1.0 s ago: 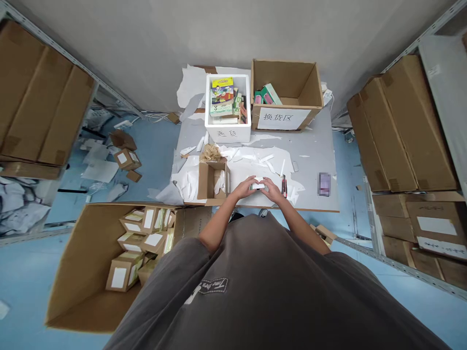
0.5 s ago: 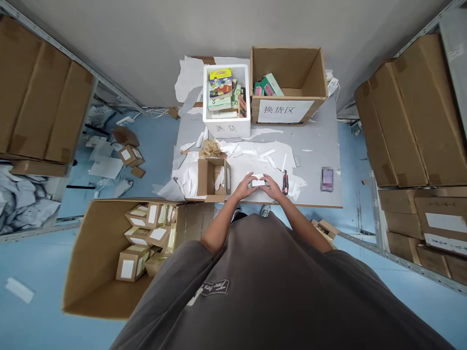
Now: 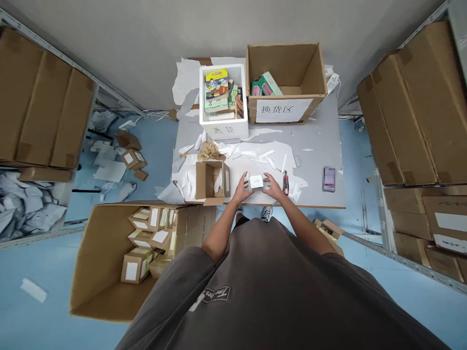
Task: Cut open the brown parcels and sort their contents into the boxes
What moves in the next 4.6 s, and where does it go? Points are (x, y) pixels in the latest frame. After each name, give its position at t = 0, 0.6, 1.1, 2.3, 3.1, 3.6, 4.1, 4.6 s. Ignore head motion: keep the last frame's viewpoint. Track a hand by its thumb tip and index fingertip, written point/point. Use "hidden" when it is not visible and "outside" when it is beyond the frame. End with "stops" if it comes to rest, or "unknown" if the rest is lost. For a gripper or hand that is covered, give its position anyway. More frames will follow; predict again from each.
green and pink product box: (256, 182) (258, 165) (266, 92) hidden hidden hidden hidden hidden
small open cardboard box with white paper inside: (212, 181) (212, 181) (212, 181) (215, 185) (225, 177) (300, 183) (380, 264) hidden
left hand: (256, 191)/(249, 173) (256, 171)/(251, 159) (257, 112)/(253, 89) (210, 172)/(213, 162) (210, 200)/(215, 199) (277, 210)/(282, 209) (358, 267)/(380, 267) (280, 231)/(286, 219)
right hand: (261, 190)/(262, 174) (255, 171)/(258, 160) (265, 105)/(275, 91) (210, 157)/(206, 140) (228, 199)/(227, 197) (292, 215)/(295, 212) (376, 283)/(393, 280) (334, 229)/(344, 217)

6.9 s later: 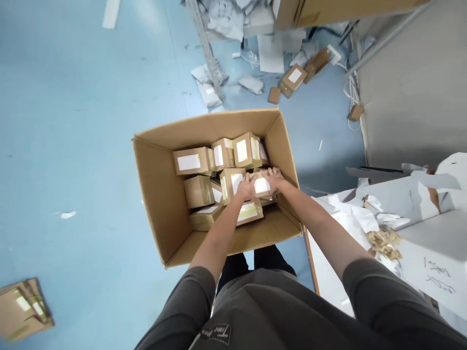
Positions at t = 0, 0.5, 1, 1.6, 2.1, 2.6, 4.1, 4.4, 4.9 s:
taped brown parcel with white label: (262, 185) (268, 218) (343, 312) (350, 313) (356, 312) (367, 307) (385, 321) (385, 323) (364, 302)
left hand: (256, 202)/(255, 175) (250, 234)/(267, 206) (309, 303)/(358, 308) (332, 307)/(353, 299) (333, 306)/(350, 289) (336, 305)/(357, 298) (372, 321)/(388, 309) (376, 317)/(388, 313) (344, 303)/(363, 289)
right hand: (268, 196)/(259, 171) (275, 233)/(281, 197) (324, 315)/(373, 308) (331, 312)/(358, 301) (338, 310)/(359, 300) unknown

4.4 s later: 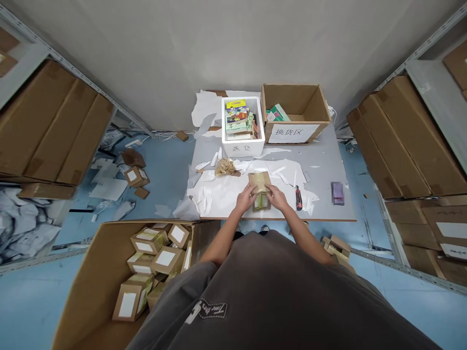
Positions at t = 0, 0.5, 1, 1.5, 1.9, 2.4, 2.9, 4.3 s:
red and black utility knife: (298, 198) (298, 198) (298, 198) (298, 198) (298, 198) (297, 192) (296, 196) (265, 182)
left hand: (255, 195)/(256, 185) (254, 208)/(251, 191) (251, 189)/(248, 181) (251, 200)/(248, 187) (254, 200)/(248, 183) (252, 206)/(250, 182) (262, 207)/(252, 184) (269, 205)/(259, 181)
right hand: (267, 193)/(264, 184) (263, 203)/(262, 188) (265, 192)/(261, 179) (263, 197)/(259, 185) (258, 193)/(255, 181) (292, 194)/(293, 188) (294, 200)/(298, 198) (264, 193)/(263, 183)

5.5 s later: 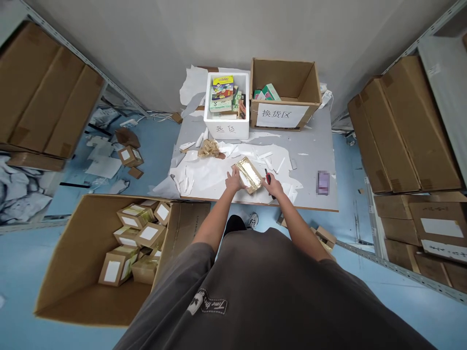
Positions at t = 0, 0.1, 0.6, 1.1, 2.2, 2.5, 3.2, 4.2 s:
taped brown parcel with white label: (249, 175) (248, 176) (246, 176) (247, 178) (245, 181) (245, 183) (245, 185) (252, 187)
red and black utility knife: (269, 179) (266, 178) (265, 173) (268, 192) (271, 191) (266, 188) (274, 185) (266, 189)
left hand: (249, 188)/(240, 167) (251, 189)/(239, 170) (252, 190)/(256, 183) (249, 194)/(255, 180) (249, 183)/(250, 171) (249, 182)/(249, 173) (249, 184)/(249, 175) (242, 197)/(243, 187)
right hand: (262, 181)/(267, 174) (259, 183)/(267, 173) (259, 181)/(266, 170) (265, 190)/(264, 193) (269, 191)/(267, 191) (263, 189)/(264, 187) (272, 187)/(273, 185) (257, 189)/(264, 189)

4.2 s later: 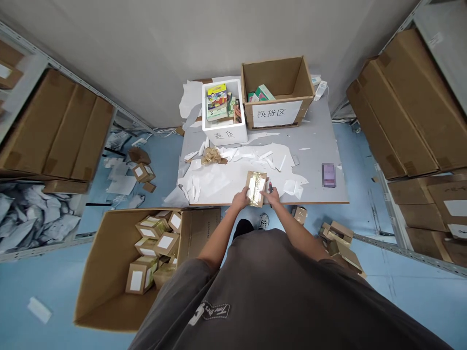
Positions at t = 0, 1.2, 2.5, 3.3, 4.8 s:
taped brown parcel with white label: (256, 188) (244, 185) (242, 186) stops
red and black utility knife: (270, 189) (266, 176) (265, 190) (264, 191) (298, 172)
left hand: (247, 199)/(248, 189) (252, 196)/(254, 185) (252, 198)/(250, 180) (251, 199)/(250, 181) (245, 186)/(246, 178)
right hand: (262, 189)/(269, 188) (258, 178)/(262, 180) (265, 191)/(267, 194) (262, 192)/(264, 195) (288, 179)/(289, 179)

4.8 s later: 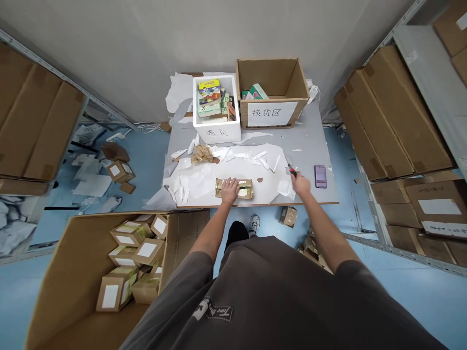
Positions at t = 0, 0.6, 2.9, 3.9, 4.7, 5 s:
taped brown parcel with white label: (234, 189) (235, 186) (228, 179) (229, 178) stops
red and black utility knife: (293, 172) (260, 187) (241, 189) (228, 174) (246, 194) (256, 185)
left hand: (239, 187)/(240, 179) (241, 192)/(239, 179) (225, 186)/(221, 182) (230, 186)/(224, 170) stops
right hand: (283, 179)/(284, 179) (250, 191)/(258, 189) (236, 187)/(233, 183) (222, 175)/(226, 173) (236, 191)/(240, 190) (247, 188)/(253, 188)

